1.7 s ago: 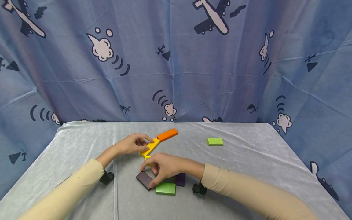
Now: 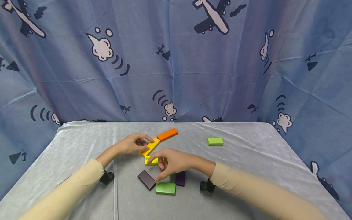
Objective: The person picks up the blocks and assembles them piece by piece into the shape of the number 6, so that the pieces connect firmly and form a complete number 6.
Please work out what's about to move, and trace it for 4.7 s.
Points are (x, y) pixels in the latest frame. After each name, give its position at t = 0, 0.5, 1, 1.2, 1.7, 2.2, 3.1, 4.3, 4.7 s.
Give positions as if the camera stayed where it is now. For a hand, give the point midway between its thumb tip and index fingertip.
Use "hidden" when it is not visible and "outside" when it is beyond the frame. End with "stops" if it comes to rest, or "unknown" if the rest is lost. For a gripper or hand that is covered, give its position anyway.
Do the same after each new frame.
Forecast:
light lime-green block: (216, 141) (216, 141) (216, 141) (216, 141) (216, 141) (216, 141) (216, 141) (203, 138) (200, 146)
right hand: (158, 172) (181, 160) (206, 150) (215, 146) (224, 140) (224, 140) (222, 142) (210, 138) (207, 145)

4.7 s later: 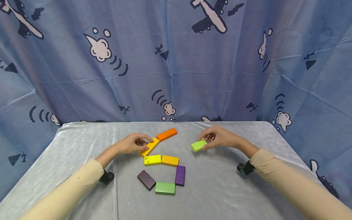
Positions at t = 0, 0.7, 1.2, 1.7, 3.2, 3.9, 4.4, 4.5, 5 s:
light lime-green block: (199, 145) (198, 154) (198, 154) (198, 154) (172, 151) (156, 153) (146, 156) (145, 157) (140, 159)
right hand: (206, 144) (204, 154) (206, 152) (203, 155) (178, 151) (162, 154) (153, 157) (152, 157) (146, 160)

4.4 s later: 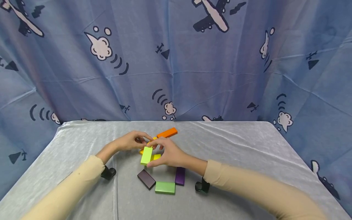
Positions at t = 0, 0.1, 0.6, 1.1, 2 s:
light lime-green block: (146, 155) (145, 156) (140, 159) (137, 161) (138, 162)
right hand: (153, 156) (152, 157) (147, 159) (144, 161) (144, 162)

